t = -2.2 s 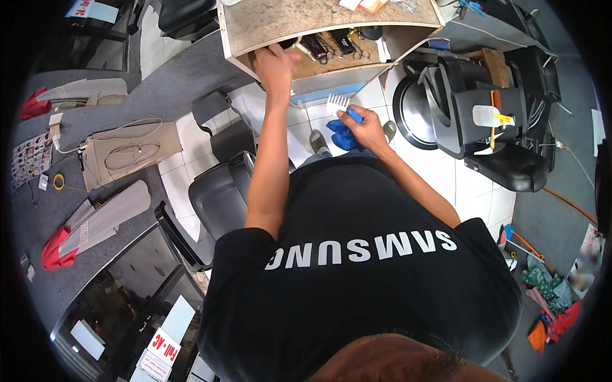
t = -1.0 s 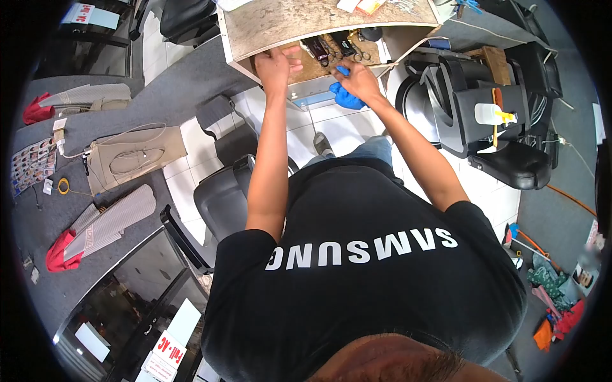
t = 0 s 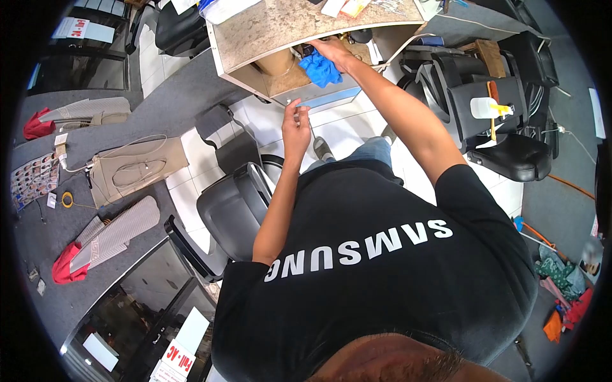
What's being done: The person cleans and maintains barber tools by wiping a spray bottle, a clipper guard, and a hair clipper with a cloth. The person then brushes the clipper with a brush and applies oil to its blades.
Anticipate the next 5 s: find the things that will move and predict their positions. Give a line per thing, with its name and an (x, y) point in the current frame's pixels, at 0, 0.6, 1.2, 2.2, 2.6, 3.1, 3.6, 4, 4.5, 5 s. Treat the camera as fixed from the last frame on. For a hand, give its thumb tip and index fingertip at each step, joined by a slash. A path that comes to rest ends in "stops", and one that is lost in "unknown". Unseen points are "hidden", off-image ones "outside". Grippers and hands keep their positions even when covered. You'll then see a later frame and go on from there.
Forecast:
blue cloth: (320, 69) (343, 140) (325, 109) (341, 102) (344, 105) (335, 120) (356, 131) (350, 126) (345, 119) (333, 128)
maroon and black hair clipper: (308, 49) (315, 98) (302, 118) (314, 126) (317, 128) (322, 131) (318, 139) (314, 136) (310, 131) (313, 134)
left hand: (305, 108)/(299, 100) (332, 102)/(326, 99) (320, 120)/(312, 121) (330, 136)/(323, 134) (331, 140)/(323, 137) (331, 146)/(320, 141) (326, 155)/(311, 144) (325, 150)/(313, 144) (326, 144)/(318, 135) (325, 147)/(318, 133)
right hand: (303, 40)/(313, 49) (327, 134)/(338, 126) (322, 118)/(324, 98) (343, 117)/(344, 98) (349, 121)/(344, 103) (348, 130)/(339, 116) (356, 137)/(354, 127) (347, 133)/(345, 120) (347, 126)/(343, 111) (340, 130)/(332, 117)

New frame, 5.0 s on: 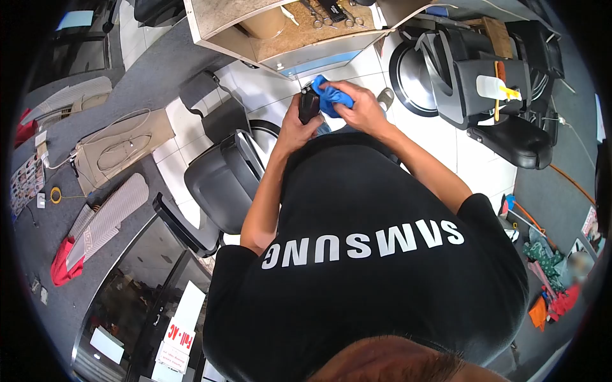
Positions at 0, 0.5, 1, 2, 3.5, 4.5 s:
blue cloth: (331, 96) (354, 100) (368, 77) (355, 101) (438, 121) (425, 133)
maroon and black hair clipper: (309, 106) (293, 109) (295, 108) (309, 102) (426, 108) (416, 117)
wooden brush: (499, 84) (499, 84) (499, 84) (499, 84) (515, 87) (477, 115)
left hand: (321, 118)/(313, 101) (292, 108)/(309, 95) (267, 92)/(305, 89) (291, 82)/(315, 74) (420, 78)/(432, 95) (412, 89)/(424, 101)
right hand: (339, 99)/(329, 85) (350, 104)/(354, 90) (365, 62)/(368, 73) (346, 81)/(348, 83) (506, 102)/(506, 103) (452, 117)/(445, 129)

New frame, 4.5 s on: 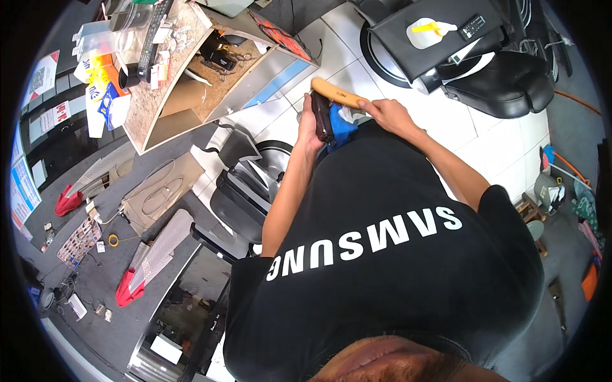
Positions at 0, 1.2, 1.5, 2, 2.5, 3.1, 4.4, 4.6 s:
blue cloth: (340, 127) (291, 145) (290, 145) (290, 147) (284, 115) (291, 110) (320, 124) (322, 129)
maroon and black hair clipper: (322, 117) (315, 115) (315, 111) (317, 117) (301, 112) (306, 111) (291, 122) (289, 133)
wooden brush: (341, 95) (333, 106) (337, 98) (335, 107) (339, 94) (330, 96) (328, 106) (307, 107)
left hand: (306, 93)/(328, 96) (329, 116)/(306, 111) (327, 119)/(305, 113) (327, 123)/(308, 118) (315, 116)/(294, 116) (319, 115)/(299, 116) (267, 113)/(290, 105) (268, 115)/(294, 112)
right hand: (359, 99)/(370, 110) (355, 104)/(375, 107) (352, 102)/(373, 107) (350, 105)/(374, 109) (356, 99)/(375, 103) (346, 101)/(364, 106) (347, 108)/(360, 114) (335, 108)/(346, 111)

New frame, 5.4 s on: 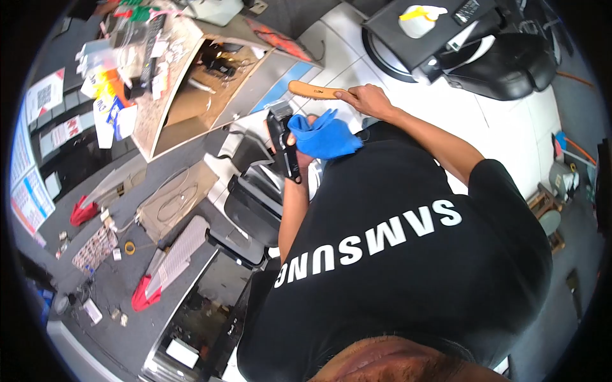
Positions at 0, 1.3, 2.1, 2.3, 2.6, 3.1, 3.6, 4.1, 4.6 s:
blue cloth: (325, 136) (314, 110) (240, 133) (263, 149) (225, 143) (218, 148) (215, 140) (250, 128) (245, 127)
maroon and black hair clipper: (284, 142) (291, 118) (250, 138) (240, 141) (240, 142) (240, 151) (239, 145) (241, 139) (236, 142)
wooden brush: (318, 92) (438, 17) stops
left hand: (267, 122)/(287, 141) (264, 107)/(286, 102) (223, 131)/(251, 125) (217, 136)/(241, 129) (216, 139)/(237, 125) (215, 145)/(231, 131) (216, 140)/(230, 127) (231, 138)/(237, 128) (231, 142)/(237, 128)
right hand: (339, 95)/(353, 103) (335, 98)/(332, 79) (255, 136)/(237, 127) (267, 139)/(252, 133) (247, 145)/(227, 144) (241, 152)/(221, 154) (236, 140)/(218, 141) (255, 121)/(242, 115) (249, 118)/(236, 110)

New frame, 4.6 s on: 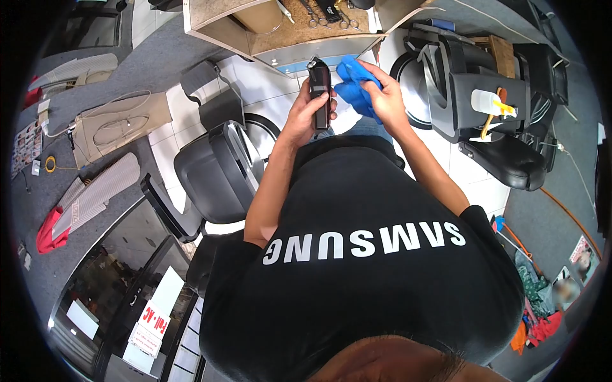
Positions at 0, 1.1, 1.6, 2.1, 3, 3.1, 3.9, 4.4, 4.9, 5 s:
blue cloth: (357, 88) (338, 85) (330, 81) (324, 88) (319, 95) (293, 100) (304, 11) stops
maroon and black hair clipper: (319, 93) (301, 94) (301, 99) (291, 104) (306, 95) (313, 100) (296, 111) (300, 112) (310, 107) (312, 104)
left hand: (322, 89)/(325, 79) (293, 81)/(302, 79) (280, 84)/(308, 83) (270, 81)/(303, 94) (299, 78)/(317, 79) (304, 81)/(322, 79) (287, 97)/(308, 109) (301, 104)/(317, 108) (319, 104)/(319, 112) (317, 99)/(320, 109)
right hand: (365, 82)/(353, 62) (349, 90)/(332, 73) (337, 83)/(322, 64) (326, 83)/(316, 73) (315, 64)/(311, 80) (325, 63)/(318, 82) (340, 21)/(337, 24) unknown

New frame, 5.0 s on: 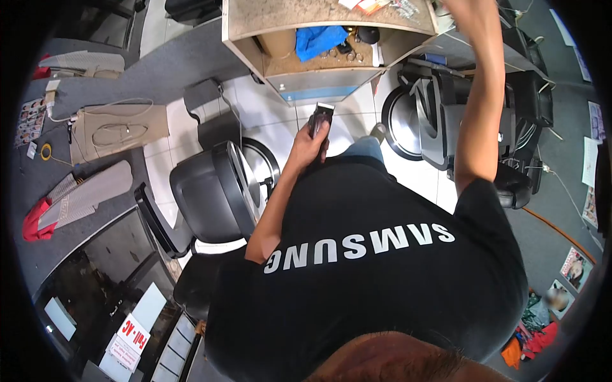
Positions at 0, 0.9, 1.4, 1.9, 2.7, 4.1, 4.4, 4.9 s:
maroon and black hair clipper: (321, 127) (331, 128) (330, 128) (331, 128) (329, 129) hidden (323, 124) (352, 120)
green oil bottle with red nozzle: (383, 23) (357, 125) (358, 127) (358, 127) (363, 129) hidden hidden hidden
left hand: (327, 122)/(327, 132) (343, 132)/(335, 134) (341, 132)/(333, 134) stops
right hand: outside (356, 135)/(365, 126) (358, 137)/(367, 128) stops

